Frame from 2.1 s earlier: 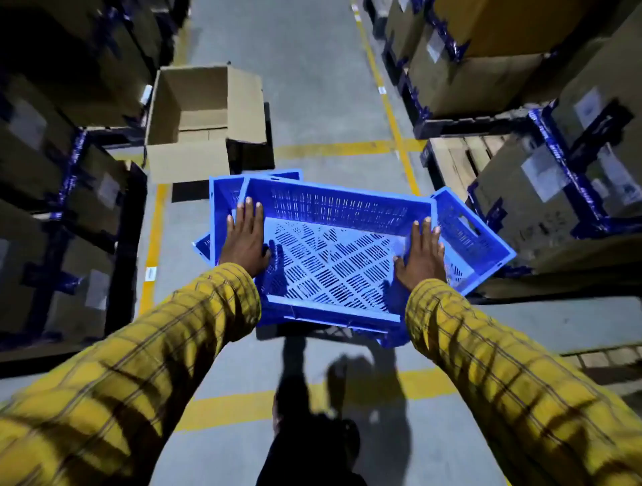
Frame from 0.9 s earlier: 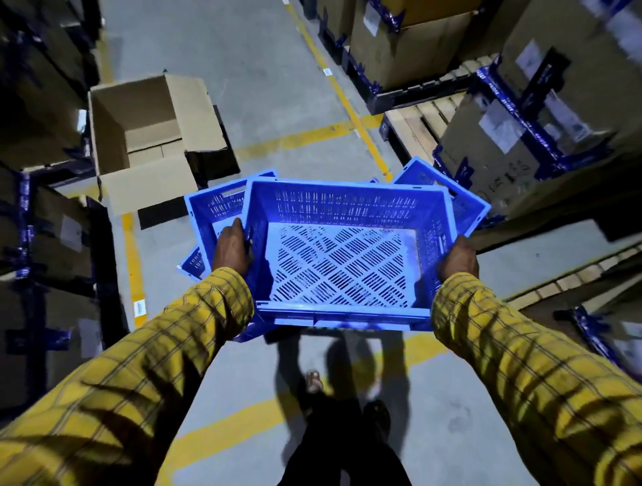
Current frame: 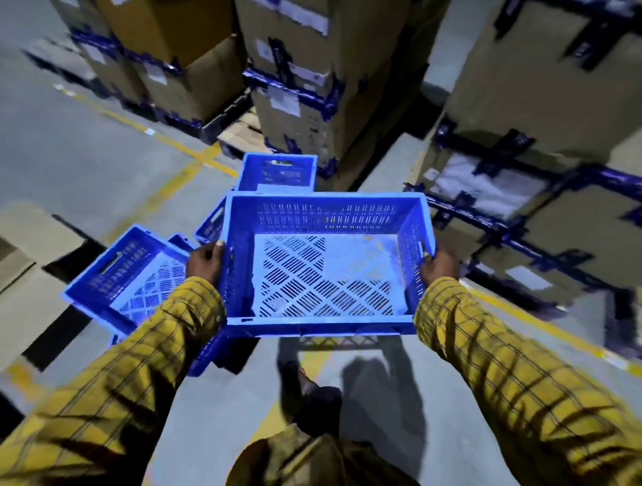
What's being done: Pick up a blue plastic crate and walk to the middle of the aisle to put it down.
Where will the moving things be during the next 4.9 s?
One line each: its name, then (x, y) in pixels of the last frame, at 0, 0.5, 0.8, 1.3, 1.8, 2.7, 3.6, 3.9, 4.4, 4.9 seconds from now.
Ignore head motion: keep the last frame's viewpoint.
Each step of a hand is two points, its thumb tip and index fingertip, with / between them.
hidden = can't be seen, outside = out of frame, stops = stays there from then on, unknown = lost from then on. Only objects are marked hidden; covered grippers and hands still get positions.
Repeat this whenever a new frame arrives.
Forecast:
blue perforated plastic crate: (326, 266) (440, 309) (518, 343) outside outside outside outside outside hidden hidden
left hand: (222, 243)/(223, 253) (346, 244)/(343, 252) (440, 248)/(440, 252) (594, 290)/(591, 298) outside outside outside outside outside unknown
right hand: (429, 255)/(433, 247) (568, 361)/(575, 356) outside outside outside outside unknown

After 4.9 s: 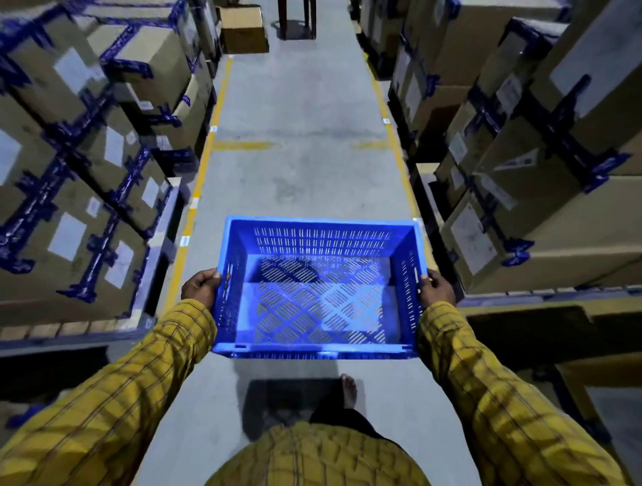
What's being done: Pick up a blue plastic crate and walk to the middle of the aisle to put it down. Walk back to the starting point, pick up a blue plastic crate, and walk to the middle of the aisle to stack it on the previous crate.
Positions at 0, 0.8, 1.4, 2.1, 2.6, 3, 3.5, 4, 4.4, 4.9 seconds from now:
blue perforated plastic crate: (320, 289) (323, 173) (318, 137) (315, 163) (314, 174) stops
left hand: (221, 279)/(221, 272) (251, 168)/(250, 167) (263, 136)/(262, 133) (279, 167)/(280, 162) (282, 177)/(282, 173) (284, 177)/(285, 173) (288, 158)/(285, 151) (299, 135)/(297, 123) (318, 128)/(321, 113) (345, 142)/(355, 127)
right hand: (424, 279)/(423, 275) (395, 166)/(397, 169) (377, 137)/(376, 133) (352, 164)/(351, 157) (347, 177)/(347, 169) (345, 177)/(349, 173) (338, 158)/(345, 154) (341, 140)/(352, 133) (354, 135)/(369, 128) (377, 158)/(399, 158)

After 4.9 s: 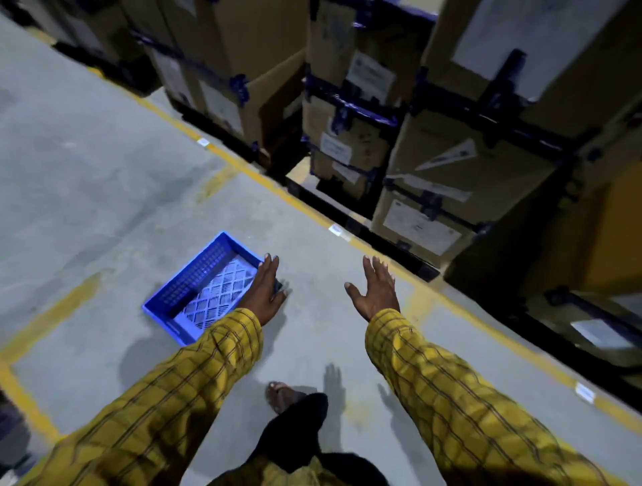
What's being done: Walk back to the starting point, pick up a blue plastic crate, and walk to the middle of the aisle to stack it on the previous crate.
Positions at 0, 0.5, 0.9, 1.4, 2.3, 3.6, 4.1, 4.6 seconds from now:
left hand: (282, 292)/(273, 259) (403, 350)/(406, 307) (519, 389)/(542, 352) (633, 475)/outside outside unknown
right hand: (348, 283)/(367, 258) (488, 389)/(523, 370) outside outside outside unknown

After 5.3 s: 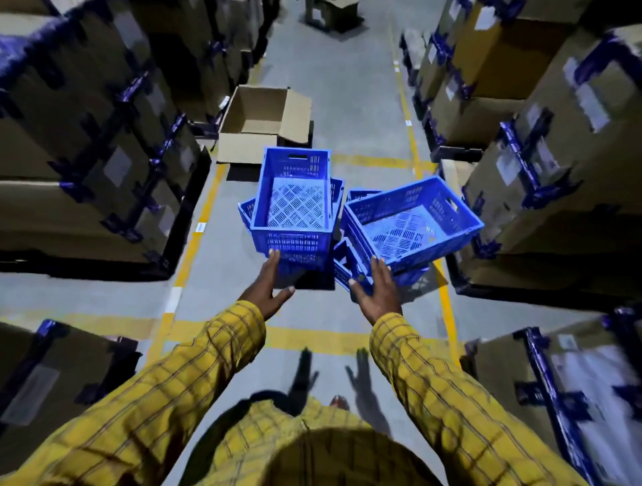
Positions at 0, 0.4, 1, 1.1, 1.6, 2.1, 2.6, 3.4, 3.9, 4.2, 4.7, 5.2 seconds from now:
blue perforated plastic crate: (295, 198) (295, 198) (295, 198) (295, 198) (295, 198) (294, 207) (286, 202) (275, 195) (274, 189) (268, 183) (248, 177) (222, 209)
left hand: (291, 286)/(276, 250) (285, 221)/(271, 196) (270, 162)/(256, 147) (271, 161)/(255, 147) (276, 181)/(257, 171) (267, 205)/(250, 191) (244, 194)/(238, 180) (243, 207)/(225, 196) (234, 197)/(219, 187) (224, 196)/(208, 185) (195, 210)/(170, 196) (171, 269)/(133, 262)
right hand: (352, 283)/(374, 259) (323, 210)/(340, 193) (291, 145)/(303, 131) (290, 142)/(299, 128) (290, 154)/(286, 142) (295, 159)/(282, 148) (307, 157)/(290, 145) (309, 164)/(299, 145) (317, 167)/(313, 148) (310, 154)/(306, 139) (286, 132)/(276, 117) (252, 146)/(235, 131)

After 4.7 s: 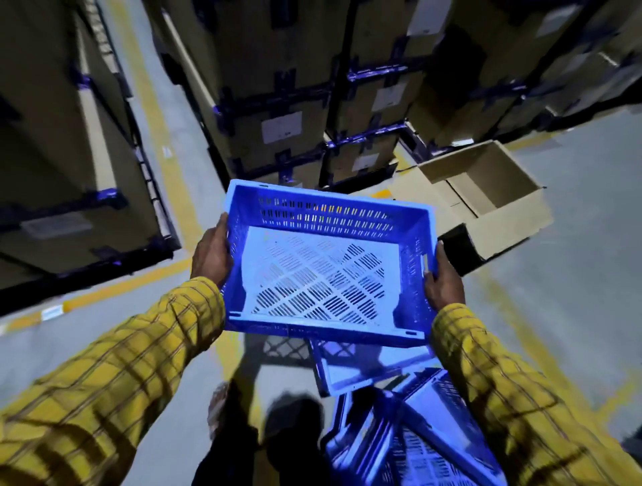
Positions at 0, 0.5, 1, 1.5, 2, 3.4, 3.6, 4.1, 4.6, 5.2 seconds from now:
blue perforated plastic crate: (329, 266) (220, 292) outside outside outside hidden hidden hidden hidden hidden
left hand: (226, 250)/(222, 214) (73, 309)/(56, 263) outside outside outside unknown
right hand: (427, 271)/(440, 244) (350, 257)/(355, 223) (148, 274)/(141, 232) outside outside unknown

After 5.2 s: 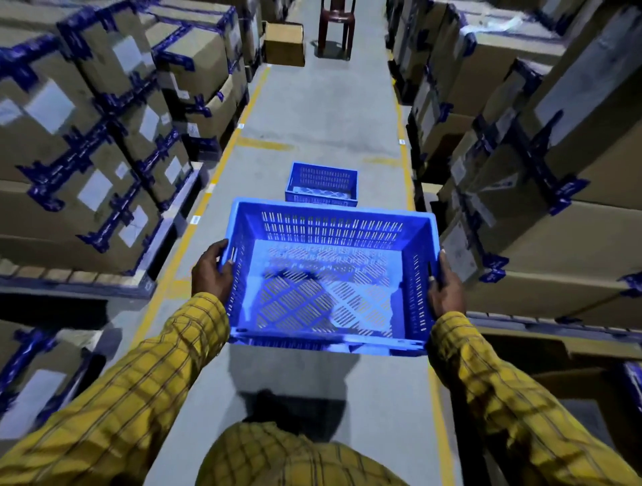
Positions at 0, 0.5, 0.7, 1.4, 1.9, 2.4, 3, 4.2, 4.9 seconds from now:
blue perforated plastic crate: (331, 278) (321, 189) (320, 166) (333, 122) (328, 123) (325, 147) (325, 157) stops
left hand: (229, 263)/(226, 244) (245, 174)/(243, 162) (250, 153)/(249, 140) (282, 110)/(281, 106) (289, 113)/(291, 107) (291, 146)/(295, 139) (291, 154)/(291, 147) stops
right hand: (436, 282)/(442, 256) (400, 195)/(407, 175) (392, 178)/(400, 157) (388, 132)/(393, 118) (371, 135)/(382, 129) (358, 154)/(358, 148) (360, 164)/(365, 158) stops

